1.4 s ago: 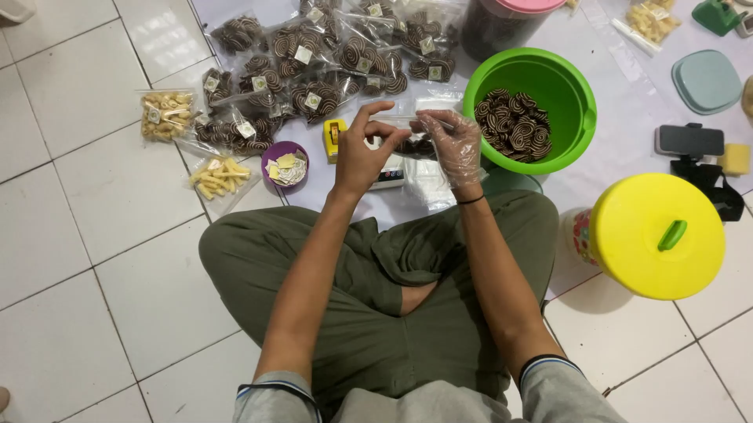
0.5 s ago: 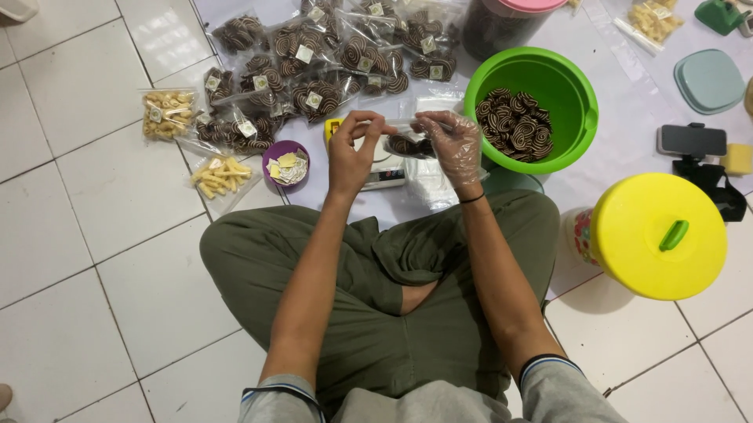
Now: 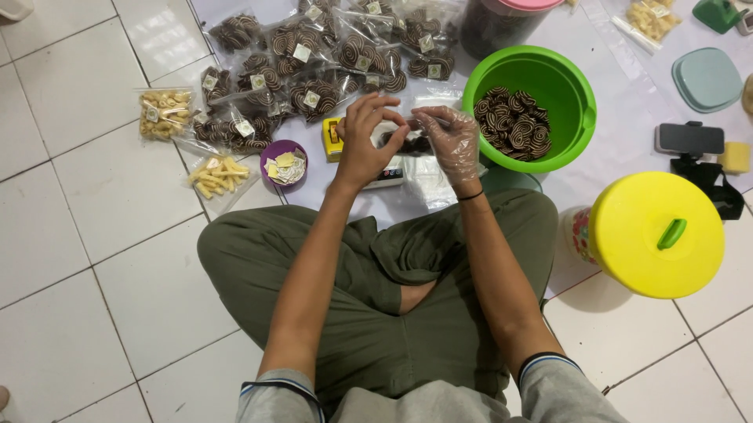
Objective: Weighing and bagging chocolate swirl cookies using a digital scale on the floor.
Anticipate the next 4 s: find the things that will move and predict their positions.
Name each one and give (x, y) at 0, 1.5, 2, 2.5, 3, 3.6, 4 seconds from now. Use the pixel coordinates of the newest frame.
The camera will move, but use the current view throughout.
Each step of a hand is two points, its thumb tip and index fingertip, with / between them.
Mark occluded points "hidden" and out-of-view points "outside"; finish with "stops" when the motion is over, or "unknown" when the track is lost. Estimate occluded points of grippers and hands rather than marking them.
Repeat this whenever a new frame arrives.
clear bag of chocolate swirl cookies: (408, 139) (400, 139) (396, 142) (391, 151) (416, 94) (414, 73) (415, 72)
left hand: (409, 128)/(403, 127) (403, 121)/(397, 116) (394, 126)/(391, 123) (390, 119)/(391, 121) (330, 109)/(323, 99) (339, 117)/(339, 108) (368, 131)/(368, 125)
right hand: (414, 112)/(414, 110) (406, 116)/(408, 112) (404, 114)/(406, 113) (404, 118)/(406, 108) (420, 101)/(423, 99) (407, 93)/(422, 71) (409, 121)/(407, 106)

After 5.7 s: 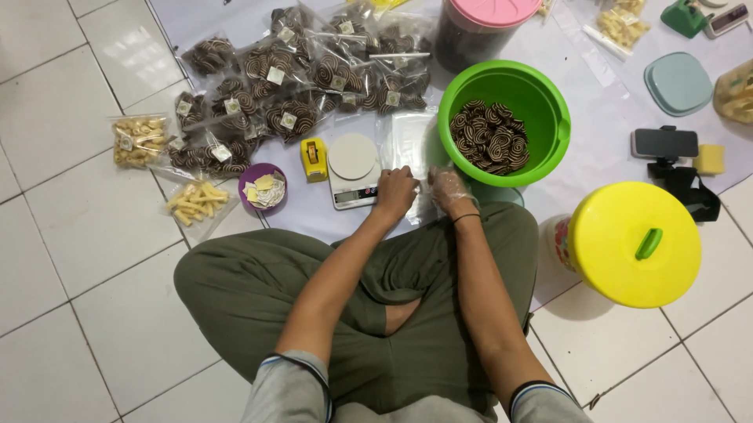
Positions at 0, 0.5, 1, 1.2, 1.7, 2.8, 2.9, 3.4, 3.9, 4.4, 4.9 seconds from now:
clear plastic zip bag: (415, 167) (415, 167) (415, 167) (417, 168) (429, 194) (369, 163) (368, 167) (362, 169) (388, 173) (398, 188) (395, 185)
left hand: (412, 192)/(416, 188) (415, 190)/(414, 190) (412, 188)/(415, 189) (411, 185)/(414, 184) (427, 192)/(424, 189) (345, 138)/(350, 129) (338, 146)/(345, 141) (315, 147)/(318, 146) (396, 185)/(380, 138) (382, 185)/(387, 181) (398, 182)/(385, 181)
right hand: (432, 183)/(428, 185) (433, 187)/(429, 183) (433, 188)/(429, 183) (434, 189)/(428, 182) (424, 193)/(423, 186) (425, 172)/(414, 155) (417, 155)/(410, 142) (417, 183)/(391, 139) (398, 186)/(408, 186) (390, 169)/(399, 173) (384, 163)/(393, 158)

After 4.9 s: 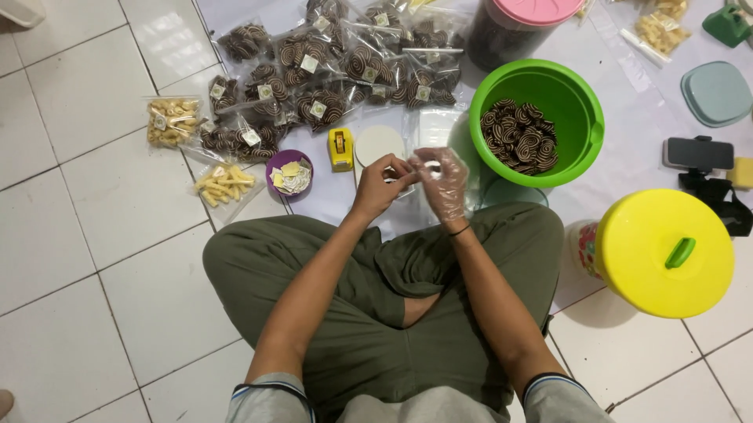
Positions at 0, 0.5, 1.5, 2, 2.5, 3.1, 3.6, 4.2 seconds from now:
clear plastic zip bag: (414, 182) (402, 173) (414, 177) (426, 186) (431, 185) (447, 193) (440, 188) (445, 182)
left hand: (419, 177)/(407, 176) (390, 151)/(380, 160) (411, 170)/(403, 165) (407, 177)/(410, 164) (412, 188)/(423, 163) (432, 182)/(429, 177) (424, 180)/(421, 176) (424, 158)/(427, 154)
right hand: (408, 157)/(416, 153) (424, 157)/(429, 167) (414, 169)/(420, 155) (439, 167)/(441, 163) (447, 167)/(443, 162) (458, 170)/(455, 171) (453, 165)/(452, 164) (473, 163)/(488, 168)

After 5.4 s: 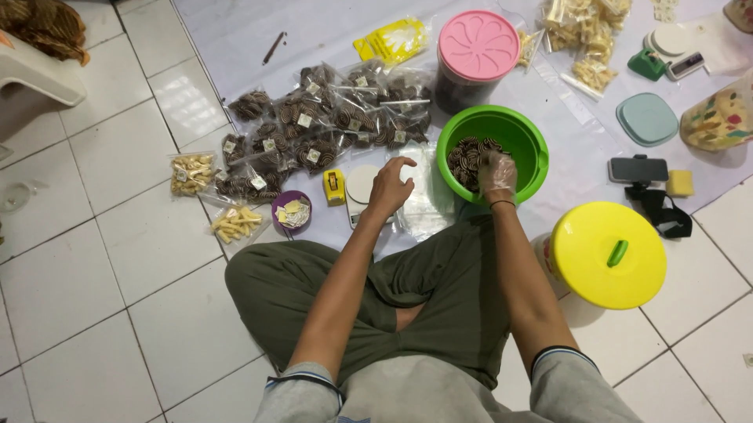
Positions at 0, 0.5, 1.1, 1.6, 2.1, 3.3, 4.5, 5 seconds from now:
chocolate swirl cookie: hidden (434, 163) (415, 154) hidden hidden hidden hidden hidden
left hand: (408, 182)/(415, 163) (420, 180)/(424, 147) (410, 172)/(414, 160) (411, 172)/(416, 147) (409, 174)/(410, 150) (414, 175)/(419, 150) (417, 177)/(421, 152) (417, 181)/(425, 167)
right hand: (489, 161)/(479, 160) (432, 169)/(430, 160) (416, 156)/(414, 151) (413, 168)/(415, 162) (457, 149)/(455, 141) (463, 170)/(466, 171) (428, 171)/(420, 156) (456, 181)/(466, 178)

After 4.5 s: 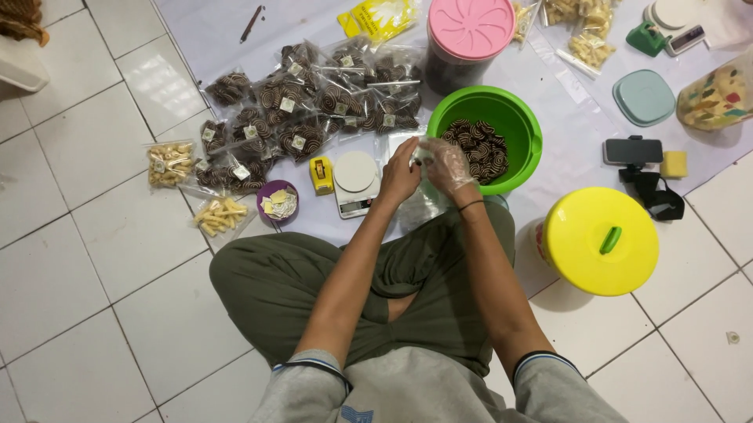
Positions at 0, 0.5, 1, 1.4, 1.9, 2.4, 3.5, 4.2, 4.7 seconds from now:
chocolate swirl cookie: hidden hidden hidden hidden (453, 153) (431, 161) hidden hidden hidden
left hand: (414, 166)/(417, 139) (414, 169)/(422, 155) (415, 166)/(421, 148) (416, 163)/(420, 142) (421, 172)/(423, 145) (416, 170)/(420, 139) (419, 175)/(418, 146) stops
right hand: (425, 159)/(416, 143) (453, 168)/(464, 164) (458, 163)/(456, 166) (470, 160)/(464, 159) (442, 151)/(446, 141) (426, 160)/(432, 152) (468, 170)/(465, 160) (471, 173)/(473, 163) (470, 174)/(471, 175)

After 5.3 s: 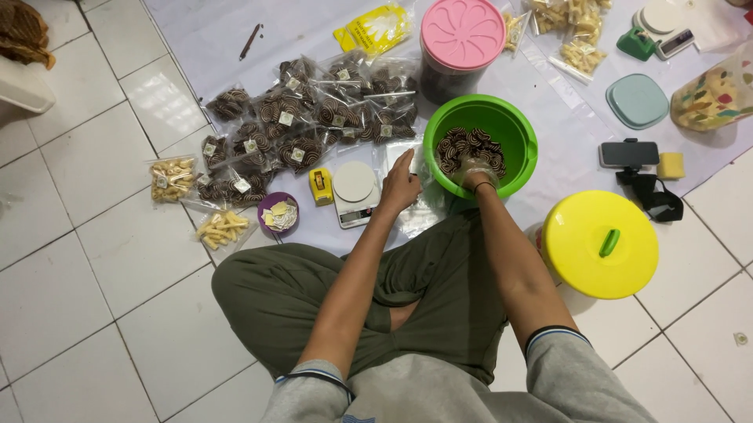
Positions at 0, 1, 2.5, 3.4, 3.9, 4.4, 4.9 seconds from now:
right hand: (457, 175)/(464, 166) (450, 169)/(452, 168) (422, 172)/(416, 163) (458, 180)/(457, 182) (456, 178)/(459, 179) (429, 159)/(427, 151) (427, 188)/(429, 188)

